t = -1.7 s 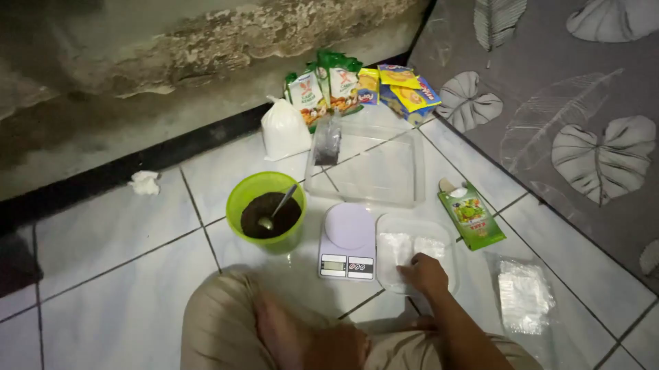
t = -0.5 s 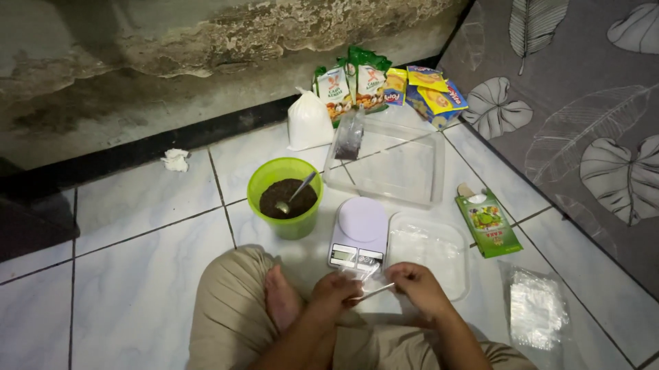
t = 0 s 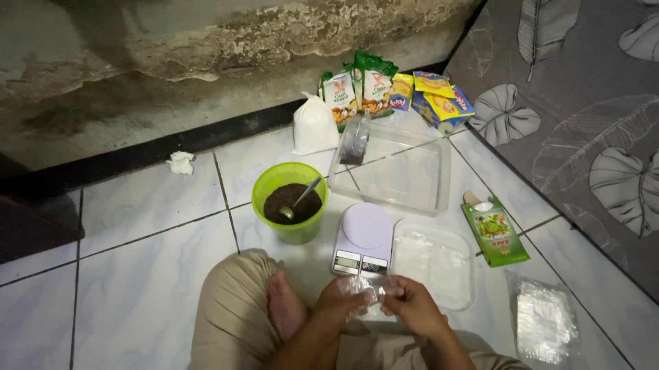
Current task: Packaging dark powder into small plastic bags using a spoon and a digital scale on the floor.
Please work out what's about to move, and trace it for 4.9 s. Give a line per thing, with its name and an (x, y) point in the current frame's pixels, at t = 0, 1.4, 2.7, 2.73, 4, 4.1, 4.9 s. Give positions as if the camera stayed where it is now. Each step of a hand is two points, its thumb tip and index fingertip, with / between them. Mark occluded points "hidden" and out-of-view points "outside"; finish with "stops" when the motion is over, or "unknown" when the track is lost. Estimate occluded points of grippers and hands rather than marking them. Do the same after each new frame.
small clear plastic bag: (372, 291) (369, 293) (350, 282) (348, 280) (256, 178) (258, 180) (268, 188)
left hand: (369, 293)/(360, 279) (369, 295)/(358, 280) (345, 274)/(348, 275) (341, 269)/(344, 271) (243, 169)/(244, 171) (245, 170)/(246, 172) (256, 179)/(258, 185)
right hand: (383, 293)/(380, 279) (377, 291)/(375, 307) (435, 260)/(406, 263) (435, 260)/(408, 265) (324, 195)/(329, 202) (319, 199)/(325, 206) (318, 200)/(321, 202)

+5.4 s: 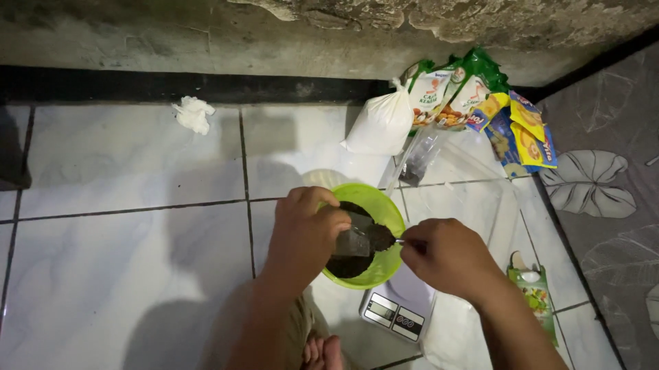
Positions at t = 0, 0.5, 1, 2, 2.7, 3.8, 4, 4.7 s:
small clear plastic bag: (353, 235) (355, 222) (337, 230) (344, 237) (347, 236) (341, 231) (342, 231) (346, 239)
metal spoon: (393, 241) (397, 224) (402, 226) (361, 241) (402, 241) (362, 232) (370, 236) (399, 248)
left hand: (342, 225)/(345, 226) (347, 220)/(350, 222) (320, 213)/(321, 221) (336, 222)/(332, 231) (337, 218)/(336, 225) (328, 215)/(329, 221) (329, 215)/(328, 222) (338, 221)/(337, 226)
right hand: (405, 248)/(405, 250) (431, 246)/(426, 246) (423, 237)/(423, 237) (363, 248)/(365, 249) (416, 249)/(413, 249) (393, 230)/(392, 246) (358, 246)/(367, 256) (409, 255)/(422, 261)

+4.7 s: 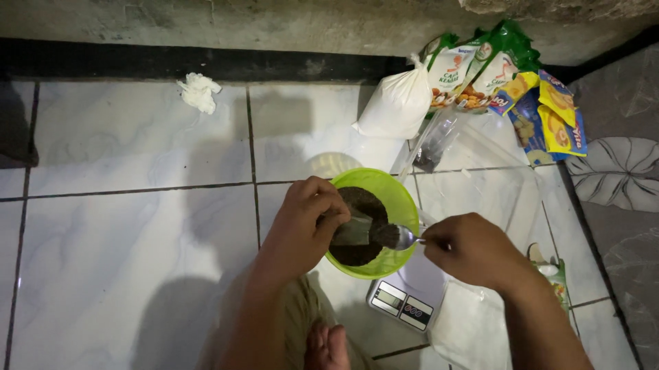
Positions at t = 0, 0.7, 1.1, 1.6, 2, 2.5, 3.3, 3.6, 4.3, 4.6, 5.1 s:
small clear plastic bag: (354, 228) (365, 226) (356, 220) (370, 212) (405, 226) (414, 232) (420, 234) (421, 246) (434, 245) (453, 256) (446, 257)
metal spoon: (411, 239) (419, 218) (423, 206) hidden hidden hidden hidden (367, 217) stops
left hand: (347, 209)/(345, 214) (357, 207)/(356, 217) (345, 208)/(345, 210) (356, 204)/(358, 209) (397, 217)/(398, 209) (388, 218)/(391, 212) (392, 216)/(388, 216) (404, 222)/(402, 226) (409, 223)/(408, 222) (438, 244)/(452, 251) (428, 238)/(433, 246)
right hand: (421, 247)/(436, 253) (408, 237)/(416, 247) (457, 229)/(449, 233) (394, 232)/(387, 207) (406, 244)/(410, 201) (458, 233)/(435, 199) (494, 237)/(483, 217) (460, 244)/(458, 232) (478, 233)/(483, 232) (500, 252)/(494, 247) (495, 296)/(496, 268)

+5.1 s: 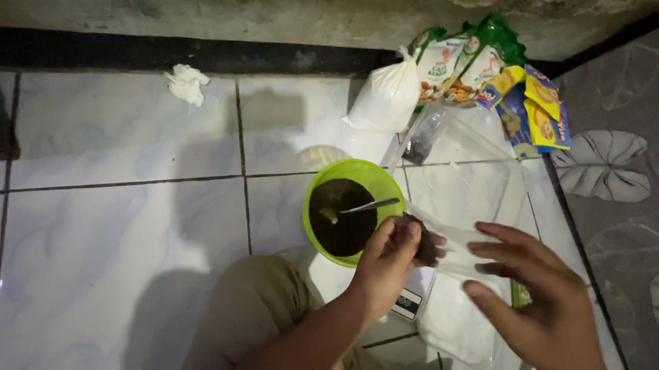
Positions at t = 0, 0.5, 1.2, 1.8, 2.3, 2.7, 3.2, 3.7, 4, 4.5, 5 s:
small clear plastic bag: (432, 245) (448, 259) (416, 252) (421, 255) (421, 255) (419, 254) (458, 274) (414, 236) (403, 239) stops
left hand: (415, 226)/(419, 234) (408, 229)/(426, 222) (263, 160)/(274, 156) (277, 162)/(287, 157) (272, 164)/(281, 159) (276, 163)/(285, 158) (449, 281)/(436, 223) (423, 258)/(420, 245) (413, 253)/(410, 245) stops
right hand: (477, 278)/(478, 251) (487, 280)/(479, 274) (431, 266)/(429, 260) (448, 270)/(452, 263) (445, 273)/(447, 267) (442, 270)/(439, 269) (501, 276)/(504, 276) (411, 213)/(397, 205) (400, 209)/(382, 208) stops

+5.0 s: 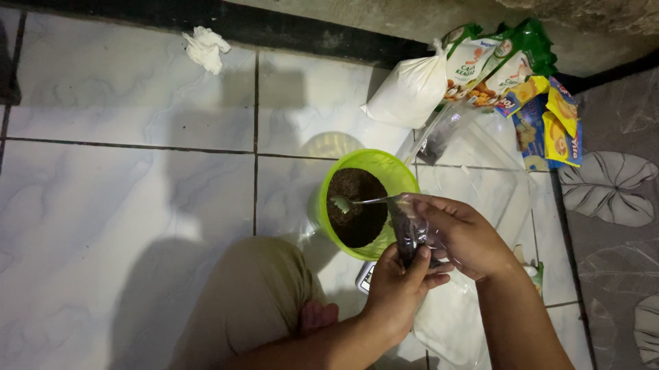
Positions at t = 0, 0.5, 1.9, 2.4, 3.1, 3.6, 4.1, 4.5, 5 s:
small clear plastic bag: (415, 232) (415, 231) (442, 254) (446, 259) (426, 251) stops
left hand: (426, 247)/(428, 241) (428, 247)/(428, 243) (332, 160)/(331, 153) (339, 164)/(340, 156) (340, 166)/(341, 158) (342, 166)/(343, 158) (338, 164)/(339, 157) (336, 164)/(336, 157) (333, 162)/(335, 157)
right hand: (419, 205)/(399, 202) (422, 206)/(403, 202) (474, 263)/(465, 260) (469, 265)/(462, 262) (457, 259)/(450, 260) (442, 270)/(446, 265) (455, 274)/(456, 272) (458, 276)/(452, 276) (454, 276)/(450, 275)

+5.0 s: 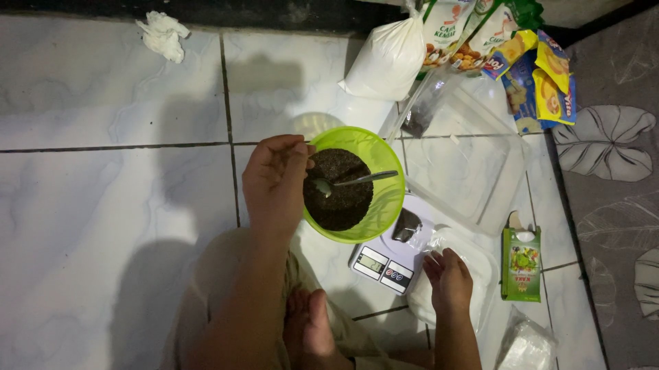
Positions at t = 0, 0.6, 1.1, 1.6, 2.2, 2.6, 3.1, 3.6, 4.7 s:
small clear plastic bag: (414, 230) (442, 230) (454, 256) (416, 219) (407, 215) (408, 215) (407, 217) (407, 217) (438, 252)
left hand: (301, 148)/(303, 142) (337, 177)/(338, 171) (448, 273)/(452, 249) (433, 243)/(430, 225) (428, 237)/(426, 227) (428, 237)/(427, 227) (428, 236)/(426, 228) (428, 238)/(425, 229) (433, 261)/(435, 233)
right hand: (447, 252)/(444, 251) (457, 235)/(467, 228) (482, 237)/(496, 199) (423, 188)/(402, 182) (415, 186)/(392, 178) (417, 188)/(396, 178) (416, 190)/(393, 180) (416, 191)/(394, 181) (485, 260)/(480, 235)

